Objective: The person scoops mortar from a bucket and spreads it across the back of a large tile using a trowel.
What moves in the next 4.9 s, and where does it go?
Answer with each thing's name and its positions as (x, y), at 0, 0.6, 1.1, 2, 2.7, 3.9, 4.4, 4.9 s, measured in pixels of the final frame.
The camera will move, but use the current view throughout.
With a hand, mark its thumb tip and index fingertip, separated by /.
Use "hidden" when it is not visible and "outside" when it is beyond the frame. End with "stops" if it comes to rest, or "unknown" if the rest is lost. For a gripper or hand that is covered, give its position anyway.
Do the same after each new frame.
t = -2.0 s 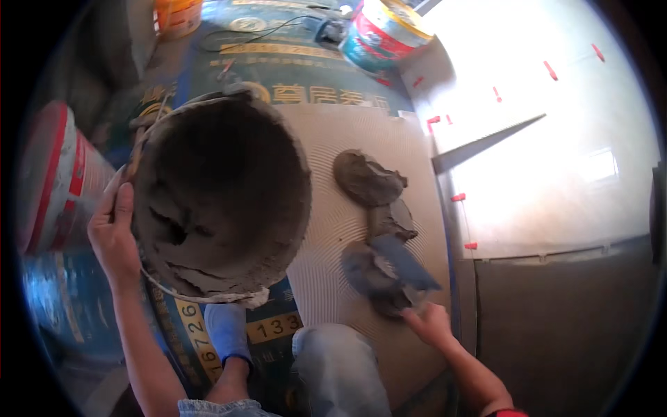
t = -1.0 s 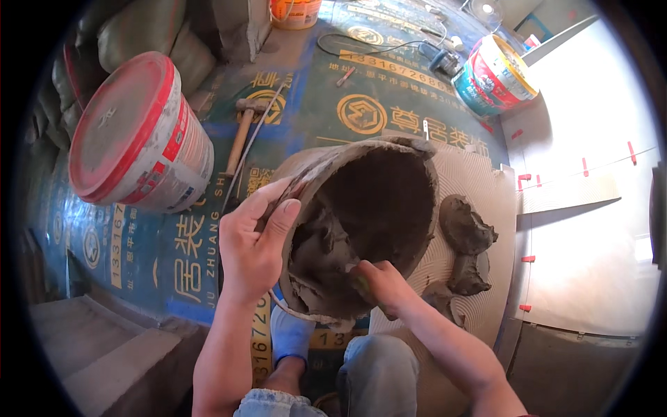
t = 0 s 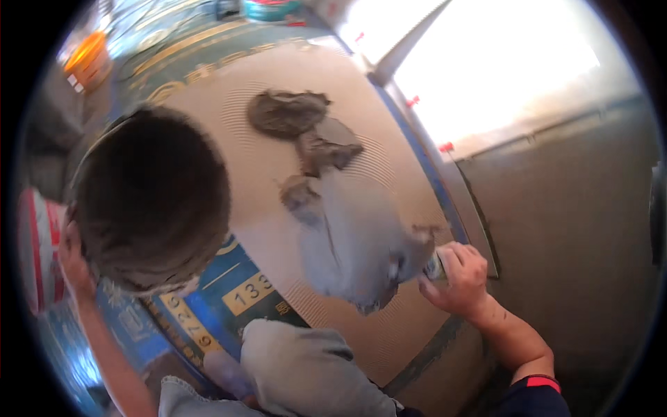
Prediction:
mortar-coated gray bucket: (151, 200) (160, 205) (141, 225) (148, 225) (141, 230) (145, 239) (153, 201) (153, 207)
green-handled trowel: (401, 263) (326, 238) (220, 175) (157, 279) (211, 203) (191, 265) (394, 321) (404, 281)
left hand: (72, 225)/(74, 209) (83, 225)/(83, 207) (91, 229)/(88, 213) (97, 245)/(91, 226) (99, 239)/(95, 220) (91, 234)/(89, 215) (67, 215)/(72, 195) (75, 219)/(78, 205)
right hand: (421, 272)/(439, 256) (344, 290)/(366, 275) (239, 209)/(249, 197) (163, 282)/(176, 286) (213, 233)/(248, 221) (189, 259)/(196, 277) (388, 336)/(404, 327) (396, 333)/(411, 331)

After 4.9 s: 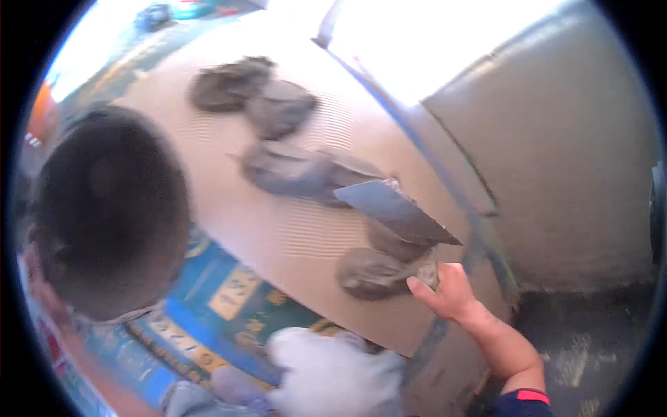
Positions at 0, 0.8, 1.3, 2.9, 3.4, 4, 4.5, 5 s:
mortar-coated gray bucket: (110, 213) (142, 205) (140, 205) (110, 222) (109, 209) (111, 177) (90, 212) (120, 204)
green-handled trowel: (406, 224) (181, 184) (178, 236) (125, 242) (349, 243) (463, 194) (147, 169) (146, 171)
left hand: (35, 246)/(37, 231) (49, 247)/(42, 232) (51, 252)/(44, 237) (40, 243)/(41, 223) unknown
right hand: (415, 286)/(431, 281) (197, 199)/(205, 188) (183, 261)/(200, 256) (132, 274)/(146, 269) (363, 284)/(362, 276) (444, 252)/(451, 259) (161, 194)/(180, 190) (146, 192)/(164, 186)

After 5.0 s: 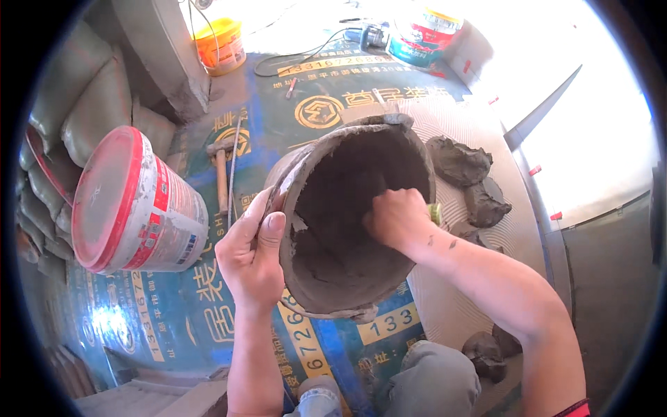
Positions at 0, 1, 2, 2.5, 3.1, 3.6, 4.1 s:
mortar-coated gray bucket: (354, 217) (321, 182) (257, 154) (263, 163) stops
green-handled trowel: (377, 200) (374, 225) (565, 298) (525, 320) (511, 368) (455, 343) (472, 387)
left hand: (278, 213)/(269, 189) (223, 142)/(231, 135) (163, 138)/(164, 134) unknown
right hand: (372, 217)/(388, 221) (397, 225)/(394, 251) (562, 322)/(554, 334) (528, 316)/(519, 328) (516, 372)/(505, 386) (455, 363)/(445, 376) (472, 392)/(455, 402)

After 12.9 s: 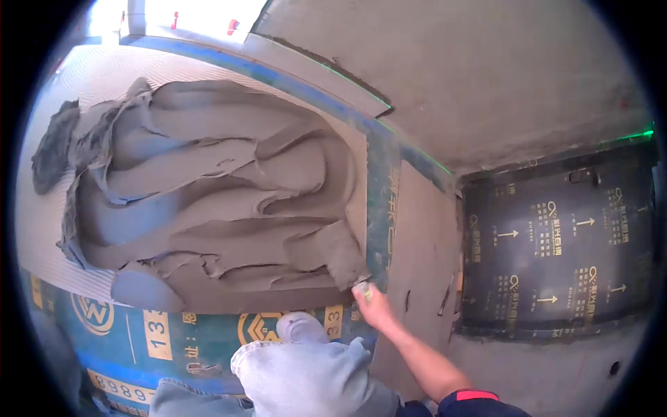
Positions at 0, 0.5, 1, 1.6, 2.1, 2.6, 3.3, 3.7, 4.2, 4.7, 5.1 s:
green-handled trowel: (344, 261) (361, 277) (391, 257) (378, 200) (320, 210) (349, 184) (372, 189) (361, 258) (347, 278) (306, 247) (369, 174)
right hand: (351, 291)/(356, 295) (367, 305)/(369, 308) (390, 284)/(393, 287) (387, 216)/(387, 219) (337, 233)/(343, 222) (363, 186)/(357, 203) (388, 187)/(387, 202) (379, 268)/(372, 282) (354, 292)/(347, 308) (328, 272)/(329, 274) (384, 199)/(392, 192)

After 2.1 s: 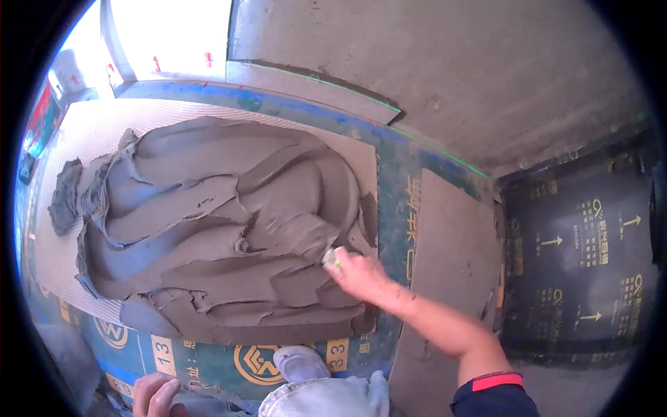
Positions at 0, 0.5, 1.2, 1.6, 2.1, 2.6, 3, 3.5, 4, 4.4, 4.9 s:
green-handled trowel: (313, 242) (351, 208) (380, 210) (370, 288) (348, 313) (296, 282) (378, 192) (356, 154) (318, 152) (347, 144) (337, 139)
left hand: (179, 406)/(176, 384) outside/(157, 408) outside/(159, 400) outside/(170, 405) outside/(166, 412) outside/(164, 404) outside/(171, 402) outside/(160, 399) outside/(158, 398) outside/(158, 404) outside
right hand: (331, 267)/(341, 253) (365, 209)/(363, 228) (397, 207)/(399, 224) (388, 301)/(384, 314) (354, 329)/(346, 346) (317, 311)/(324, 310) (396, 220)/(408, 210) (367, 156)/(359, 169) (333, 163)/(337, 175) (358, 152)/(356, 161) (340, 151)/(343, 155)

